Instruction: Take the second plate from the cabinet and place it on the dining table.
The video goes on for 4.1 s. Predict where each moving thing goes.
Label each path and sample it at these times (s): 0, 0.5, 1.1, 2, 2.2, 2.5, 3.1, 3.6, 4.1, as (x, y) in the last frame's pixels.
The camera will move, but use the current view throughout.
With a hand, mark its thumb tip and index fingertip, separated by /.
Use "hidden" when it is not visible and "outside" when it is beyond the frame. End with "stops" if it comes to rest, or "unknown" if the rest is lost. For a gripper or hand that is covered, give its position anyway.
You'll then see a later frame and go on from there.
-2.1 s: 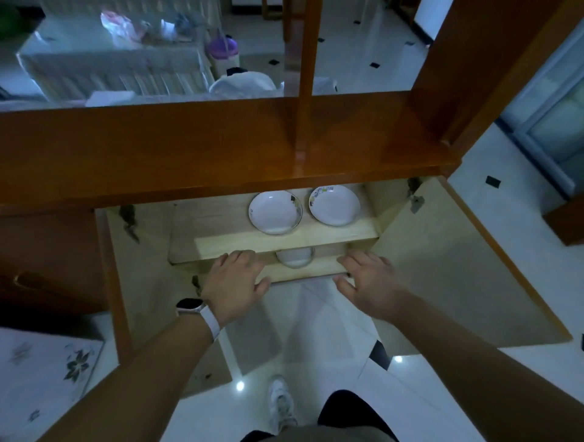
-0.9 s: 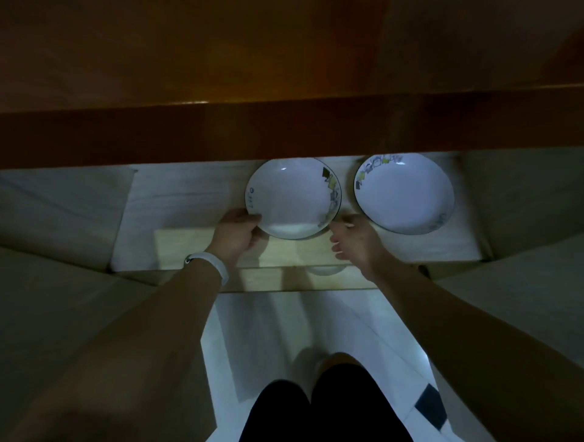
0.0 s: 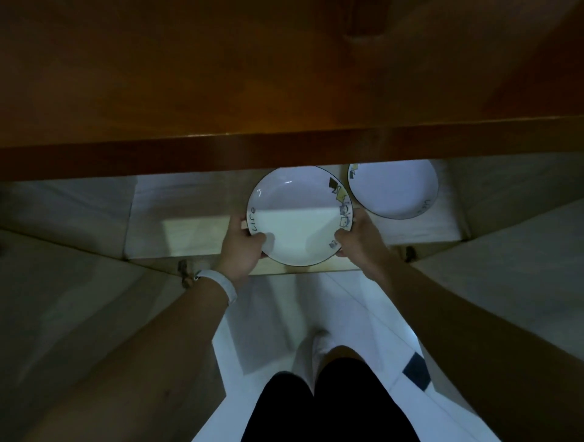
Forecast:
white plate with cartoon rim: (299, 216) (337, 321) hidden hidden hidden hidden hidden hidden hidden
left hand: (263, 237)/(255, 217) (268, 334)/(257, 295) unknown
right hand: (339, 236)/(338, 219) (415, 349)/(401, 303) unknown

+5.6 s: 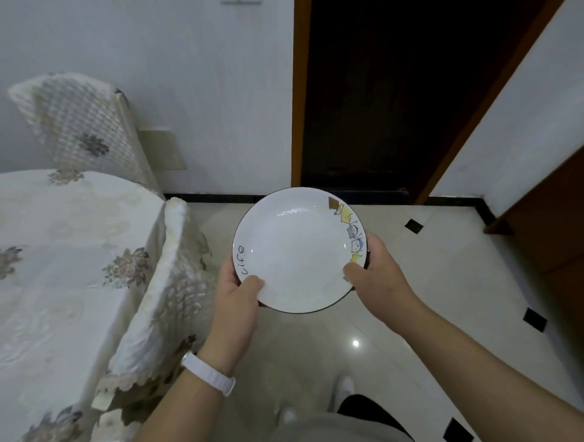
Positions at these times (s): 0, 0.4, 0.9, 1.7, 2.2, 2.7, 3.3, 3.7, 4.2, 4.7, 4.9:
white plate with cartoon rim: (300, 251) (305, 187) (288, 122) (151, 113) (97, 152) (73, 206) (91, 255) stops
left hand: (261, 283)/(257, 245) (276, 209)/(274, 183) (268, 139)/(263, 115) (139, 132)/(126, 117) (93, 170)/(70, 155) (91, 213)/(60, 209) (111, 255)/(93, 270) (108, 254)/(86, 258) (91, 241)/(90, 258) (94, 198)/(74, 221) (118, 209)/(100, 238)
right hand: (348, 267)/(342, 237) (343, 195)/(337, 174) (318, 124)/(312, 104) (180, 104)/(166, 93) (122, 131)/(103, 128) (88, 176)/(63, 182) (96, 222)/(77, 231) (96, 221)/(79, 230) (75, 205)/(66, 214) (55, 200)/(39, 216) (67, 200)/(55, 223)

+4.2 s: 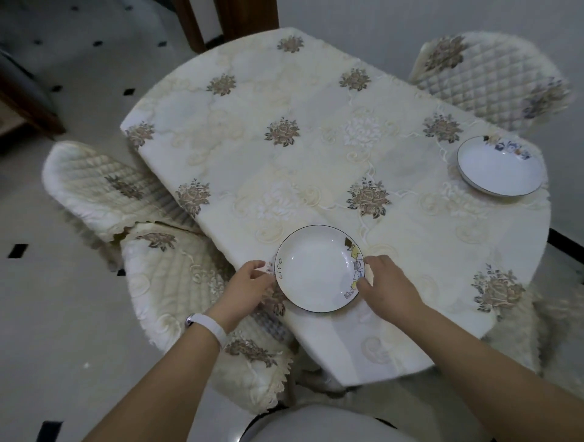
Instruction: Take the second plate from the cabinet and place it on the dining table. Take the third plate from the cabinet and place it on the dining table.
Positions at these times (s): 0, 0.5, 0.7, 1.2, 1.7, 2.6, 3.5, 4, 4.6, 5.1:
left hand: (273, 273)/(267, 263) (209, 299)/(191, 265) (133, 313)/(118, 278) outside outside outside outside outside outside outside
right hand: (362, 278)/(364, 265) (274, 260)/(269, 239) (207, 270)/(211, 248) outside outside outside outside outside outside outside

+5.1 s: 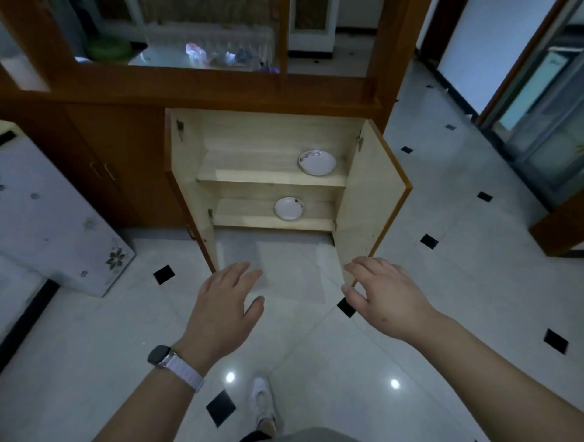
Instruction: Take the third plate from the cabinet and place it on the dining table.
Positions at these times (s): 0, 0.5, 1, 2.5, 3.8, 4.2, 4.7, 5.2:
white plate with cartoon rim: (317, 162) (317, 162) (317, 162) (317, 162) (315, 162) (316, 149) (341, 114) (394, 119)
left hand: (260, 299)/(258, 277) (235, 206)/(238, 197) (258, 162)/(258, 158) (298, 168)/(298, 169) (296, 165)/(296, 161) (294, 151)/(294, 145) (315, 116)/(322, 105) (366, 117)/(378, 105)
right hand: (346, 286)/(344, 268) (295, 203)/(305, 197) (298, 167)/(305, 168) (324, 172)/(331, 175) (329, 172)/(330, 168) (332, 163)/(332, 161) (358, 129)/(363, 120) (401, 143)/(410, 135)

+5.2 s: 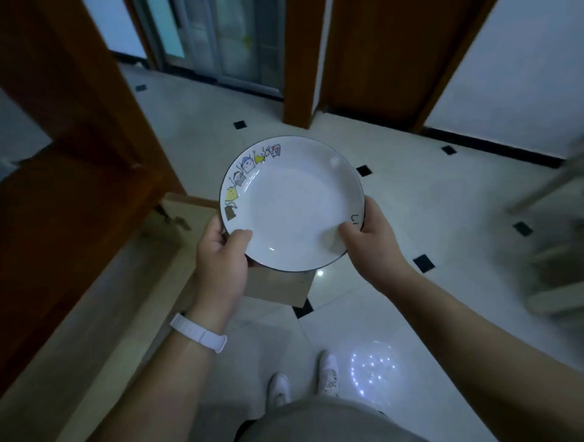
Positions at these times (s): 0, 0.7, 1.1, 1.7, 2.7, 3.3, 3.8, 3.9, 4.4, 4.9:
white plate with cartoon rim: (292, 203) outside outside outside outside outside outside outside outside outside
left hand: (249, 234)/(250, 206) (561, 228)/outside outside outside outside outside outside outside outside outside
right hand: (347, 224)/(341, 206) outside outside outside outside outside outside outside outside outside

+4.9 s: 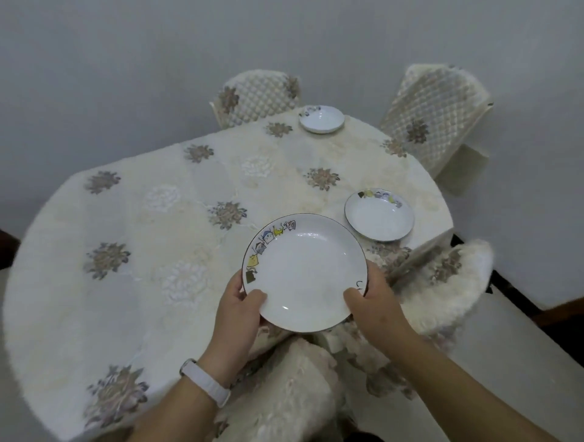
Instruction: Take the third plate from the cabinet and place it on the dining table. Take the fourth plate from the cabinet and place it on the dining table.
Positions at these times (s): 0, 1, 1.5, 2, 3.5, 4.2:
white plate with cartoon rim: (305, 272) (212, 301) (209, 309) (198, 311) (198, 311) hidden
left hand: (261, 297)/(264, 265) (178, 328)/(172, 304) (178, 338)/(169, 317) (169, 350)/(159, 345) unknown
right hand: (350, 292)/(346, 261) (242, 287)/(236, 270) (233, 297)/(229, 280) (239, 288)/(241, 277) unknown

